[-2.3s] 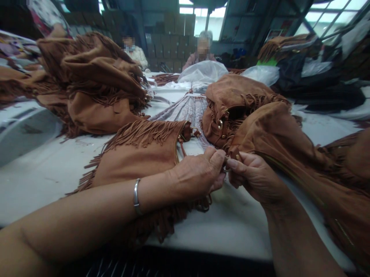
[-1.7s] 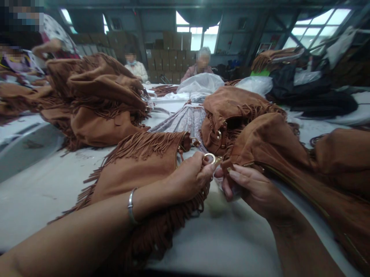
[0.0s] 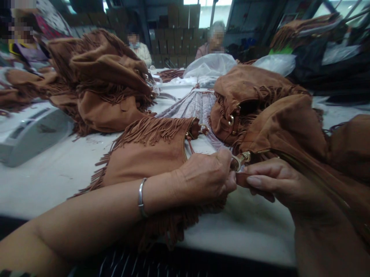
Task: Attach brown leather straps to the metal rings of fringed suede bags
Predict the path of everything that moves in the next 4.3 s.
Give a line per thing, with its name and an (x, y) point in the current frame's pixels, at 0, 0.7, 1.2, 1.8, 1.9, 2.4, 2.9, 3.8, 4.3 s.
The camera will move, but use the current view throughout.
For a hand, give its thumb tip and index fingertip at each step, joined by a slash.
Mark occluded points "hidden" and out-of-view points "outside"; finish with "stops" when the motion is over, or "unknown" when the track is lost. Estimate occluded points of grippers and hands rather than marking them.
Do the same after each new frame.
plastic-wrapped brown leather strap: (217, 144) (217, 145) (220, 146) (221, 145) (221, 146) (223, 144) (225, 145) (221, 145) (222, 145)
left hand: (231, 173)/(226, 165) (237, 183)/(235, 166) (239, 177)/(230, 174) (245, 176)/(229, 171) (244, 178)/(228, 172) (245, 176)/(226, 168) (238, 179)/(224, 172) (230, 178)/(222, 168) (231, 179)/(225, 170)
right hand: (244, 178)/(259, 195) (238, 164)/(249, 172) (252, 155)/(253, 178) (257, 169)/(255, 183) (257, 179)/(259, 193) (258, 180)/(258, 191) (259, 185)/(262, 197) (244, 176)/(251, 192) (246, 173)/(252, 186)

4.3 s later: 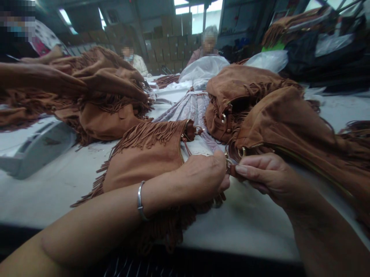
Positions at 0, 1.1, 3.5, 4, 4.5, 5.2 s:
fringed brown suede bag: (147, 168) (147, 169) (133, 162) (118, 94) (115, 82) (115, 82)
fringed brown suede bag: (295, 135) (295, 135) (295, 135) (295, 135) (298, 127) outside
plastic-wrapped brown leather strap: (213, 143) (221, 150) (208, 138) hidden hidden hidden
left hand: (224, 176)/(219, 168) (231, 201)/(229, 191) (97, 127)/(114, 122) unknown
right hand: (235, 168)/(244, 181) (234, 161)/(235, 156) unknown

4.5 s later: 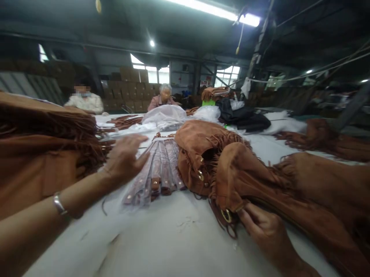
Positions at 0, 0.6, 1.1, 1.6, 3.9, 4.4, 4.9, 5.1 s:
fringed brown suede bag: (266, 192) outside outside hidden outside outside outside outside
plastic-wrapped brown leather strap: hidden hidden hidden hidden (170, 274) outside outside outside
left hand: (150, 153)/(149, 139) (266, 187)/(258, 177) unknown
right hand: (240, 210)/(242, 223) (299, 239)/(298, 241) (340, 230)/(311, 202) unknown

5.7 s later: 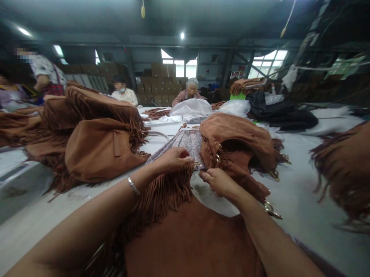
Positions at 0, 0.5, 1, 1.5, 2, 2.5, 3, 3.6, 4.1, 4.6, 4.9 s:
fringed brown suede bag: (182, 235) (188, 241) (192, 261) (187, 247) (180, 249) (185, 261) (183, 256) (182, 252) (179, 252) (177, 252) (177, 250)
plastic-wrapped brown leather strap: (283, 235) (243, 206) (244, 206) (209, 165) (202, 174) (257, 220) (252, 217) (201, 173) (191, 191) (248, 211) (248, 214)
left hand: (193, 160)/(189, 160) (199, 169)/(195, 169) (193, 176)/(192, 167) (193, 183)/(188, 171) (191, 183)/(191, 174) (191, 185)/(191, 177) (188, 185)/(187, 184) (190, 186)/(188, 183) (188, 183)/(186, 180) (188, 182)/(187, 176) (188, 181)/(186, 173)
right hand: (200, 173)/(206, 180) (210, 171)/(215, 180) (210, 170)/(215, 180) (203, 170)/(211, 178) (191, 177)/(198, 181) (191, 177)/(199, 181) (190, 179)/(198, 182) (192, 179)/(201, 184) (189, 192)/(196, 202) (192, 189)/(199, 195) (192, 188)/(199, 195)

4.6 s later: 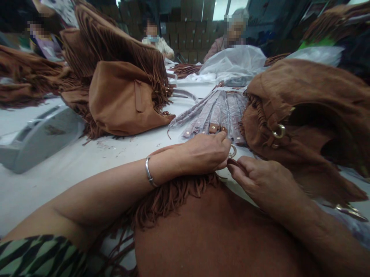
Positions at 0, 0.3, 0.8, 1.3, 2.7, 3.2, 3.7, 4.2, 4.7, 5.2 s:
fringed brown suede bag: (205, 231) (204, 229) (203, 229) (207, 228) (213, 238) (219, 237) (242, 233) (219, 231) outside (225, 256)
plastic-wrapped brown leather strap: (344, 225) (343, 229) (343, 231) (348, 234) outside outside outside outside outside (278, 188)
left hand: (226, 156)/(224, 148) (227, 155)/(224, 145) (227, 154)/(224, 145) (228, 156)/(224, 153) (225, 177)/(228, 174) (242, 182)/(232, 174) (245, 173)/(239, 166) (287, 103)/(256, 111) unknown
right hand: (231, 166)/(237, 175) (230, 164)/(237, 175) (230, 159)/(234, 174) (231, 157)/(235, 171) (240, 163)/(247, 179) (247, 162)/(261, 176) (319, 158)/(297, 160) outside (344, 173)/(341, 191) (273, 147)/(281, 155)

